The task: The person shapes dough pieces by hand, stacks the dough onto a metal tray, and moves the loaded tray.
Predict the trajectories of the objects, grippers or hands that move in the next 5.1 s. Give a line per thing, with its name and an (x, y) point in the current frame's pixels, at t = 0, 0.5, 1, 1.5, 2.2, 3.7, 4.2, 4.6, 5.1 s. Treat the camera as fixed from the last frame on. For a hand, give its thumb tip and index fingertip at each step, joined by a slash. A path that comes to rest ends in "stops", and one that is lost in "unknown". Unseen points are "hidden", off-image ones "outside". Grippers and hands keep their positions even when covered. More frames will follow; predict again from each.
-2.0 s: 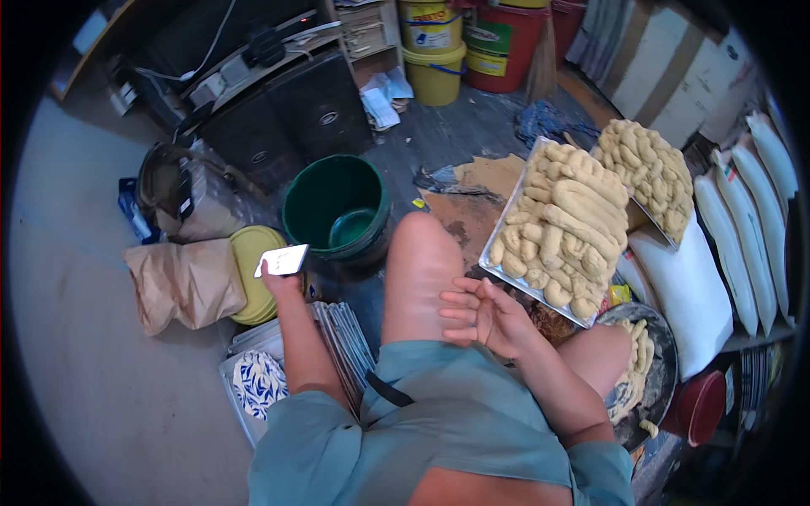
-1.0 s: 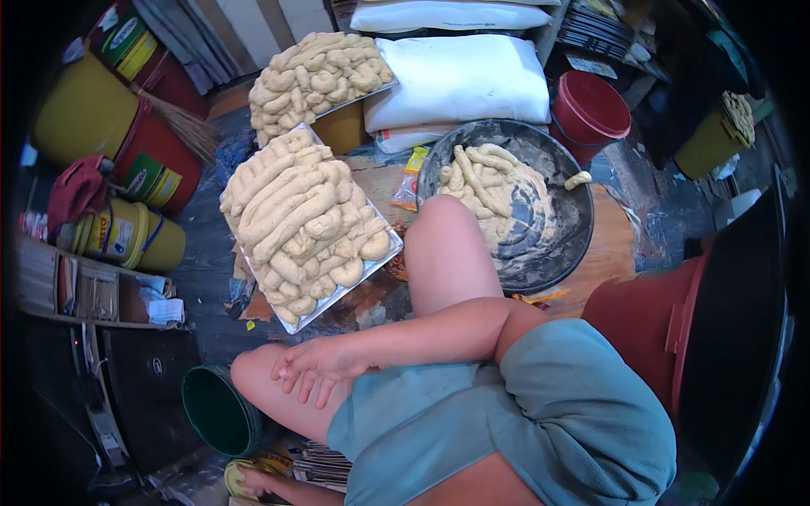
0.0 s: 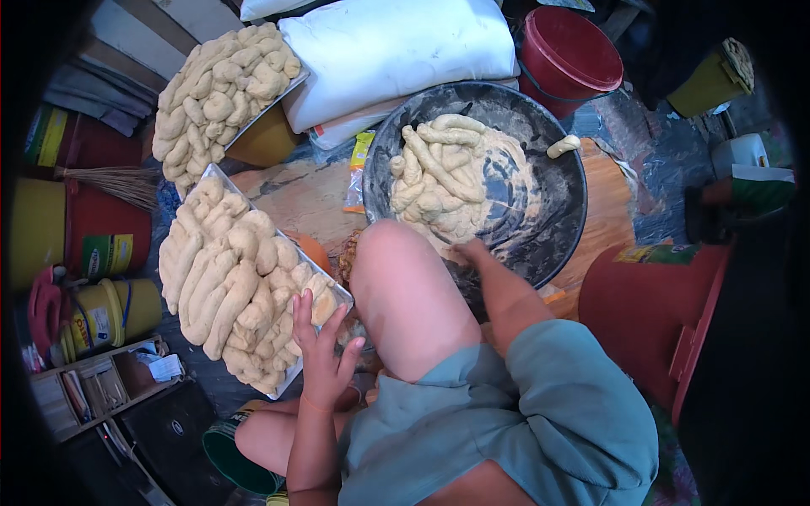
thick dough rope: (437, 205) (449, 203) (460, 216) (526, 154) (432, 206) (465, 242) (333, 251) (177, 250) (199, 244)
left hand: (360, 339)/(342, 309) (376, 323)/(364, 292) (388, 316)/(380, 288) (393, 308)/(387, 277) (397, 231)/(380, 197) (425, 288)/(421, 261) (310, 226)/(326, 207) (144, 261)/(132, 264) (201, 249)/(192, 232)
right hand: (452, 247)/(463, 250) (444, 199)/(447, 179) (462, 222)/(463, 215) (551, 151)/(523, 127) (489, 214)/(466, 197) (461, 233)/(455, 238) (329, 234)/(331, 227) (224, 216)/(216, 193) (225, 217)/(216, 201)

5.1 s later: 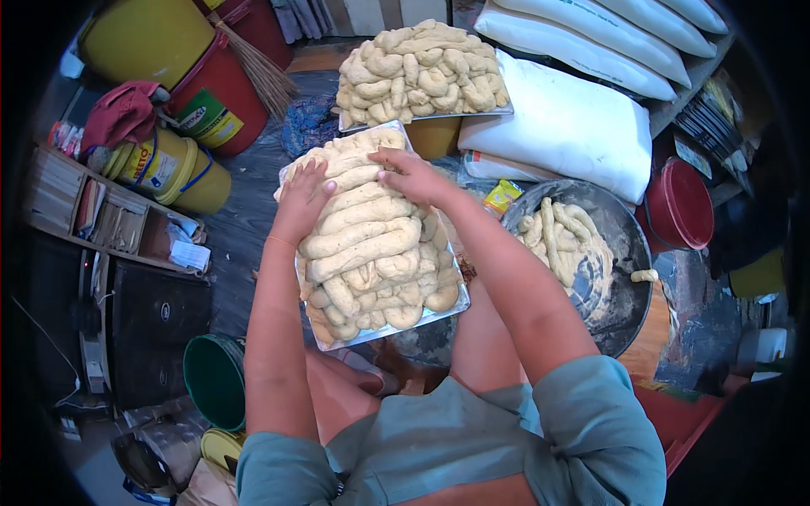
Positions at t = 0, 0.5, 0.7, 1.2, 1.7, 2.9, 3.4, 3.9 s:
long dough rope: (552, 240) (552, 240) (552, 240) (555, 239) (577, 232) (536, 280) (531, 282) (545, 278)
left hand: (332, 187)/(324, 167) (360, 188)/(342, 156) (364, 194)/(347, 164) (488, 240)/(486, 195) (525, 301)/(530, 267) unknown
right hand: (379, 176)/(373, 157) (560, 238)/(572, 230) (551, 294)/(569, 292) (551, 280)/(571, 267) (589, 256)/(584, 249) (565, 294)/(581, 302) (543, 283)/(556, 269) (528, 307)/(536, 280)

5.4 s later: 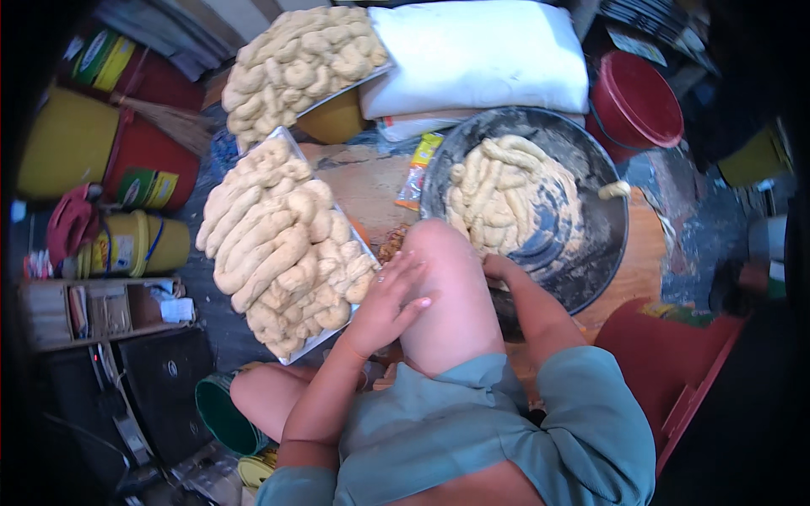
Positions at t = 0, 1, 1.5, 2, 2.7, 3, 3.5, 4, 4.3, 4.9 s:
long dough rope: hidden (379, 142) (261, 238) (252, 257) (253, 219) (239, 213) (250, 224) stops
left hand: (423, 300)/(420, 262) (328, 116)/(348, 112) (205, 143)/(187, 139) (214, 218)/(221, 194) (256, 250)/(239, 228) (268, 244)/(253, 219) (439, 226)/(426, 188) (494, 219)/(481, 200) (488, 217)/(476, 199) (482, 208)/(471, 198)
right hand: (472, 271)/(483, 267) (388, 207)/(393, 154) (320, 334)/(286, 288) (278, 320)/(259, 295) (282, 285)/(268, 259) (294, 287)/(279, 256) (510, 219)/(516, 209) (473, 244)/(475, 236) (455, 259)/(461, 249) (467, 269)/(470, 265)

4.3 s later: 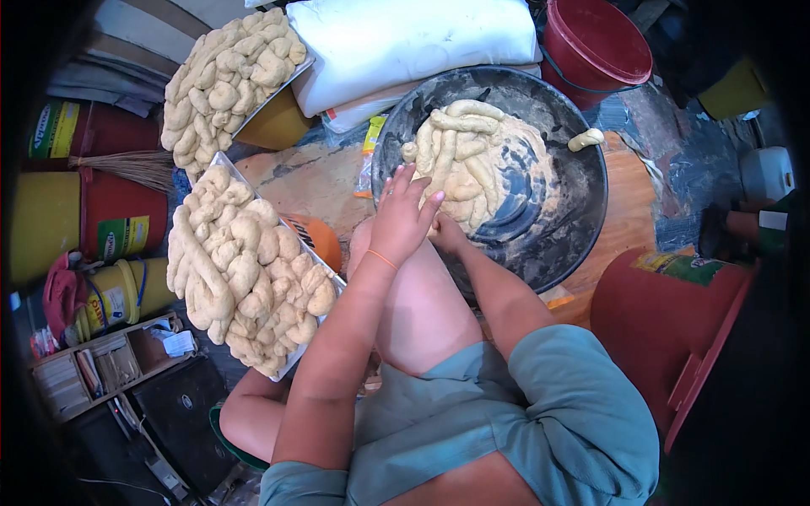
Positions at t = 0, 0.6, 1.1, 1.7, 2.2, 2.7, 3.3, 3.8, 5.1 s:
short dough rope: (433, 225) hidden hidden (246, 170) (200, 258) (180, 261) stops
dough rope: hidden hidden hidden hidden hidden (422, 209) (418, 206) (449, 205) hidden
short dough rope: hidden hidden hidden hidden hidden (481, 177) (481, 177) (481, 177) (464, 148)
left hand: (439, 197)/(425, 179) (430, 188)/(418, 179) (441, 190)/(431, 181) (237, 137)/(252, 141) (175, 227)/(180, 220) (274, 202)/(242, 169) unknown
right hand: (428, 239)/(433, 227) (444, 246)/(447, 241) (461, 236)/(459, 234) (378, 205)/(369, 157) (436, 182)/(434, 159) (454, 217)/(464, 187) (417, 222)/(425, 215) (479, 227)/(468, 219) (462, 163)/(462, 140)

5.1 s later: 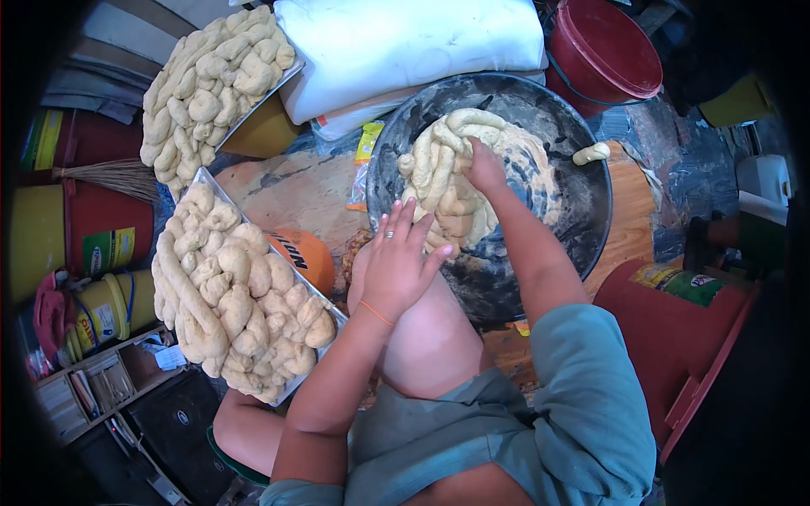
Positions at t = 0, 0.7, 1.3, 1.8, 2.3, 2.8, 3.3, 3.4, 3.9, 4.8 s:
short dough rope: (466, 158) (503, 169) (515, 171) (503, 184) (495, 189) (535, 206) (344, 219) (264, 278) (165, 325) (158, 302)
left hand: (448, 249)/(429, 215) (449, 245)/(428, 218) (445, 245)/(427, 220) (445, 245)/(427, 220) (456, 239)/(434, 215) (465, 240)/(446, 213) (302, 263)/(347, 232) (218, 266)/(268, 232) (138, 267)/(137, 257) (276, 282)/(243, 253)
right hand: (463, 173)/(464, 150) (506, 186)/(514, 175) (510, 187)/(519, 167) (518, 185)/(531, 177) (495, 200)/(504, 193) (529, 210)/(532, 202) (375, 253)/(359, 220) (312, 329)/(287, 294) (215, 378)/(193, 363) (501, 201)/(518, 190)

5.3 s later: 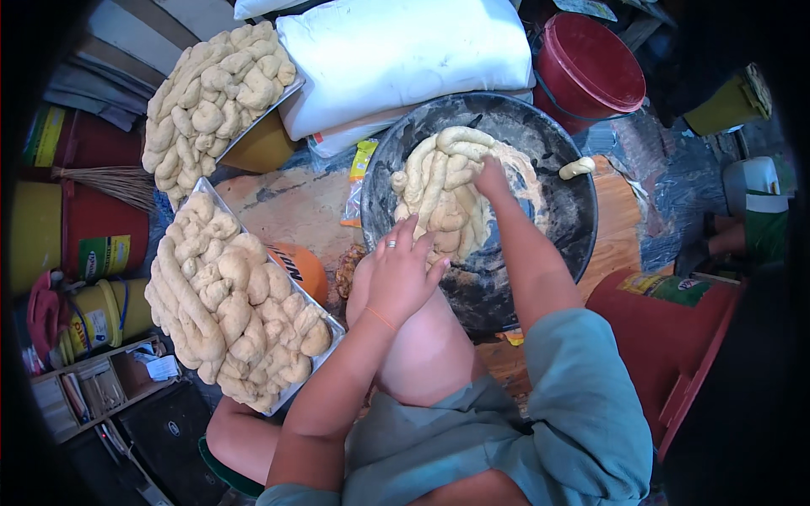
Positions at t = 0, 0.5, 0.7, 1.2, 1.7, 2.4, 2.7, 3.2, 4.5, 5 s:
curved dough rope: (464, 135) (448, 148) (465, 174) (488, 250) (488, 250) (488, 250) (481, 250) (465, 237) (473, 220) (486, 255)
left hand: (438, 263)/(424, 235) (437, 258)/(424, 233) (438, 258)/(423, 235) (441, 259)/(427, 237) (443, 259)/(429, 237) (436, 260)/(423, 242) (436, 257)/(425, 242) (436, 257)/(425, 240) (442, 257)/(429, 240) (514, 278)/(476, 199)
right hand: (468, 175)/(474, 157) (459, 160)/(463, 148) (475, 189)/(475, 178) (482, 165)/(477, 157) (517, 184)/(517, 176) (502, 260)/(494, 251) (496, 245)/(488, 240) (428, 273)/(439, 249) (469, 244)/(480, 227) (505, 234)/(502, 196)

